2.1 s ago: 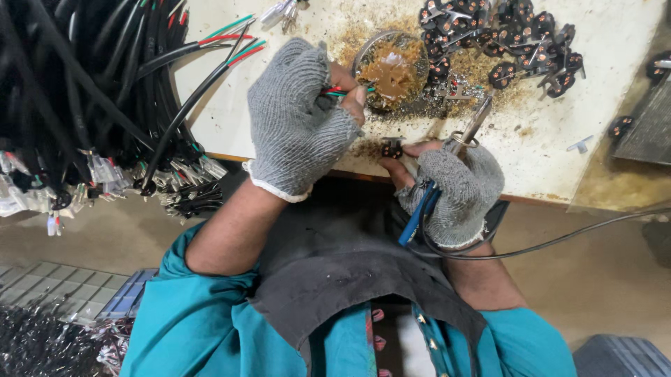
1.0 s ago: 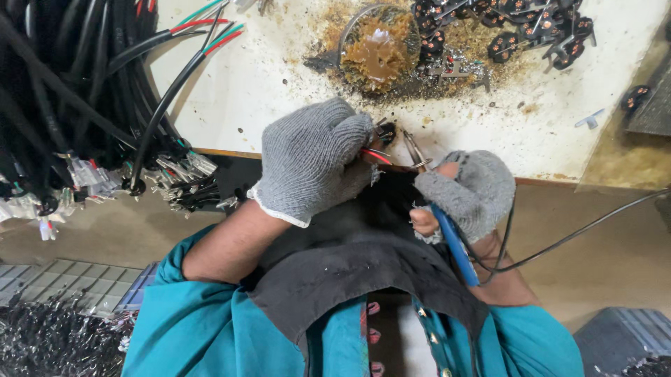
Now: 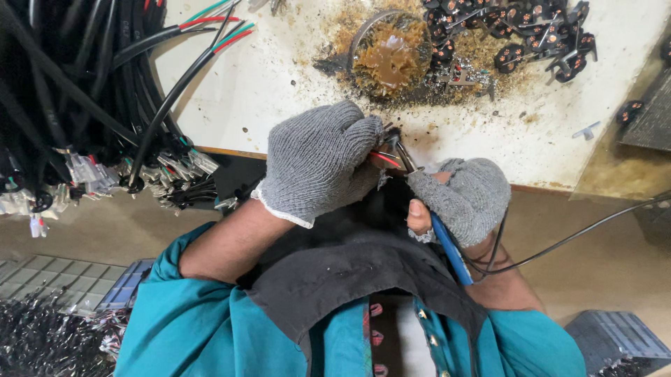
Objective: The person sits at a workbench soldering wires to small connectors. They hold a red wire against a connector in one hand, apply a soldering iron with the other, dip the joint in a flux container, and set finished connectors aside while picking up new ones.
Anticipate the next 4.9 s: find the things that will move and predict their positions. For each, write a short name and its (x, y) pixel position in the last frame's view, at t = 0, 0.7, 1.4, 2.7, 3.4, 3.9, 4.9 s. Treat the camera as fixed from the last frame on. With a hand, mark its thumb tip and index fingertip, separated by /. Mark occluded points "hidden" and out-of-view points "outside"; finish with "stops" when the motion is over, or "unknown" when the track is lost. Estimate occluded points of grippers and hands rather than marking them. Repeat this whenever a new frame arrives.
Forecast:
blue-handled soldering iron: (432, 214) (435, 217) (428, 218) (458, 159) (467, 169) (466, 173) (469, 178)
black cable with red, green and white wires: (373, 153) (373, 153) (374, 154) (376, 153) (384, 159) (383, 161) (371, 173)
small round black connector: (391, 135) (391, 135) (391, 135) (390, 138) (393, 141) (394, 146) (377, 133)
left hand: (380, 164)/(371, 138) (378, 165)/(370, 137) (379, 164)/(375, 134) (381, 162)/(372, 138) (378, 174)/(377, 153) (365, 181)/(369, 148) (363, 200)/(358, 178)
right hand: (407, 201)/(412, 184) (409, 204)/(415, 188) (402, 209)/(406, 192) (407, 146)/(447, 128) (400, 156)/(458, 150) (404, 167)/(460, 157) (395, 186)/(393, 200)

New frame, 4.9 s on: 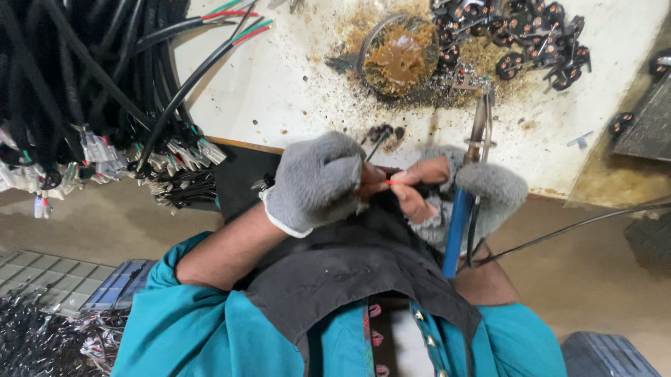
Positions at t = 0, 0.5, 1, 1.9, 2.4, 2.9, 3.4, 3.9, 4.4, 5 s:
blue-handled soldering iron: (467, 186) (493, 178) (496, 178) (474, 185) (435, 174) (438, 169) (437, 170) (431, 218) stops
black cable with red, green and white wires: (372, 176) (331, 74) (327, 77) (350, 176) (358, 190) (376, 141) (378, 145) stops
small round black connector: (382, 133) (352, 9) (349, 18) (394, 148) (398, 165) (389, 138) (392, 138) stops
left hand: (364, 200)/(361, 177) (356, 83)/(341, 74) (359, 85)/(340, 84) (368, 203)/(355, 189) (367, 216)/(362, 198) (370, 161)/(365, 147) (376, 151)/(371, 137) (379, 149)/(377, 132) (380, 153)/(382, 129) (382, 154)/(383, 129)
right hand: (394, 192)/(392, 205) (439, 145)/(455, 152) (435, 156)/(493, 157) (432, 156)/(425, 137) (400, 164)/(402, 162) (394, 151)/(403, 140) (395, 148)/(391, 129) (396, 210)/(409, 191) (400, 211)/(407, 190) (403, 209)/(409, 186)

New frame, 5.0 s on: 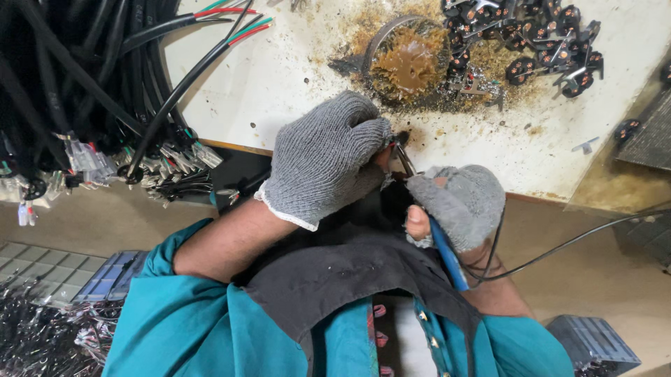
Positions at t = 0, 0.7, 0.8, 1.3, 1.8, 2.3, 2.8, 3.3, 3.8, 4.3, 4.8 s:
blue-handled soldering iron: (431, 218) (430, 219) (427, 220) (425, 221) (453, 212) (558, 117) (458, 175) (437, 179) (450, 172) (451, 178) (480, 165)
small round black connector: (520, 71) (520, 71) (520, 71) (520, 71) (520, 71) (517, 73) (482, 95) (454, 113) (430, 128) (420, 128) (436, 103)
right hand: (402, 209)/(409, 186) (406, 213)/(409, 191) (406, 210)/(405, 190) (405, 207)/(406, 190) (422, 191)/(433, 180) (522, 78)/(560, 69) (424, 151)/(427, 148) (415, 160)/(413, 151) (424, 148)/(426, 137) (416, 145)/(426, 151) (419, 138)/(447, 123)

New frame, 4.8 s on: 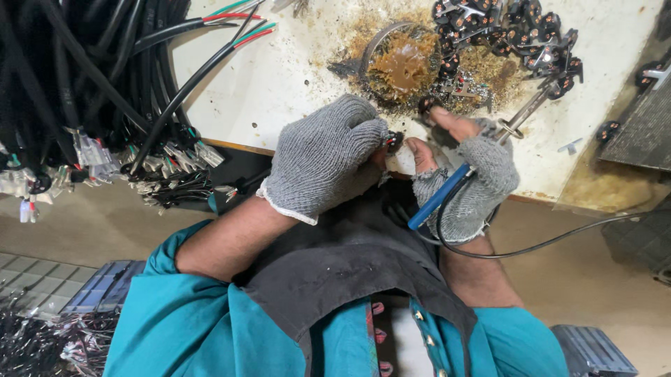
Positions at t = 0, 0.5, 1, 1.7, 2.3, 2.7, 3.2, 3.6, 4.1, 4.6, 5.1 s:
blue-handled soldering iron: (472, 165) (478, 152) (463, 170) (467, 164) (479, 180) (434, 163) (443, 164) (446, 162) (445, 165) (469, 184) (445, 198)
black cable with red, green and white wires: (382, 145) (383, 144) (383, 147) (383, 146) (333, 158) hidden hidden hidden hidden hidden hidden
small round black connector: (393, 141) (393, 141) (394, 143) (395, 143) (417, 153) hidden hidden hidden hidden hidden hidden
small round black connector: (429, 107) (429, 108) (412, 148) (415, 143) (411, 110) (408, 123) (404, 137) (397, 139) stops
black cable with red, green and white wires: (183, 90) (183, 90) (183, 90) (183, 90) (183, 90) (183, 90) (183, 90) (183, 90) (79, 77) (303, 161) (363, 192)
left hand: (378, 158)/(380, 136) (378, 157)/(378, 136) (381, 163)/(382, 135) (377, 161)/(381, 136) (342, 197)/(339, 141) (359, 76)/(420, 44) (172, 66)/(129, 33) (96, 73)/(28, 18) (40, 73)/outside (290, 174)/(307, 152) (361, 217)/(357, 156)
right hand: (413, 140)/(439, 126) (423, 132)/(460, 121) (412, 156)/(428, 151) (412, 153)/(460, 145) (429, 149)/(439, 124) (409, 143)/(420, 141) (414, 146)/(418, 152) (388, 152)/(416, 138) (386, 150)/(416, 147) (391, 166)/(416, 139) (388, 192)/(391, 181)

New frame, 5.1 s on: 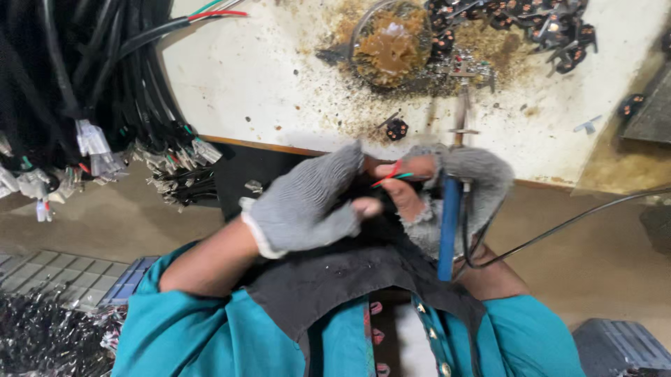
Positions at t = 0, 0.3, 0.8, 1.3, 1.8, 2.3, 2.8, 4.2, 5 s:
blue-handled soldering iron: (454, 186) (502, 201) (500, 179) (487, 175) (464, 164) (442, 167) (449, 207) (438, 214) (434, 214)
black cable with red, green and white wires: (369, 183) (370, 175) (354, 165) (361, 167) (311, 82) (316, 87) (363, 147) (374, 151) (375, 151)
left hand: (364, 209)/(358, 147) (372, 180)/(373, 172) (365, 175)/(358, 158) (385, 174)/(374, 164) (349, 80)/(330, 85) (353, 82)/(331, 84) (365, 160)/(374, 137) (379, 161)/(375, 132) (381, 161)/(377, 134)
right hand: (393, 183)/(397, 171) (414, 189)/(434, 183) (434, 179)/(439, 160) (400, 170)/(408, 163) (412, 138)/(427, 140) (389, 145)/(407, 142) (412, 220)/(435, 172) (418, 183)/(431, 198) (412, 187)/(420, 214)

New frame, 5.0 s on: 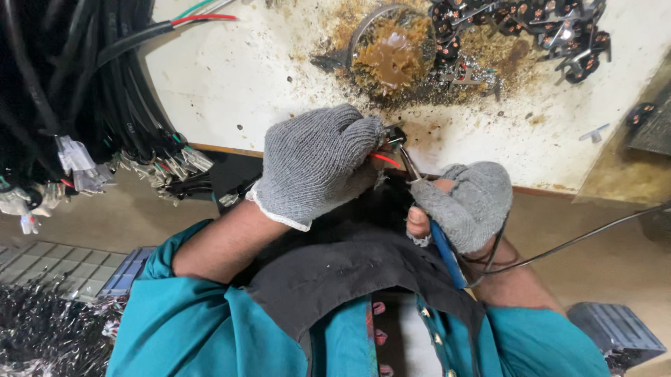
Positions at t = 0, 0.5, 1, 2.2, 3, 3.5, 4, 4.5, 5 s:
blue-handled soldering iron: (432, 218) (470, 209) (461, 169) (459, 190) (467, 184) (513, 187) (499, 192) (473, 203) (423, 171)
small round black connector: (394, 136) (394, 136) (392, 139) (387, 158) (388, 134) (299, 44) (325, 12) (397, 159) (392, 161)
black cable with red, green and white wires: (373, 154) (372, 153) (376, 153) (377, 168) (372, 174) (294, 116) (309, 86) (351, 188) (368, 173)
left hand: (379, 165)/(375, 139) (377, 159)/(374, 137) (379, 158)/(376, 133) (362, 192)/(370, 157) (375, 191)/(376, 170) (332, 104)/(312, 118) (353, 79)/(335, 84) (375, 214)/(360, 204) (362, 185)/(362, 170)
right hand: (410, 190)/(418, 217) (419, 188)/(435, 185) (418, 163)/(443, 153) (401, 180)/(400, 173) (401, 177)/(410, 164) (438, 164)/(454, 150) (421, 158)/(439, 142) (404, 175)/(424, 158) (397, 155)/(402, 160)

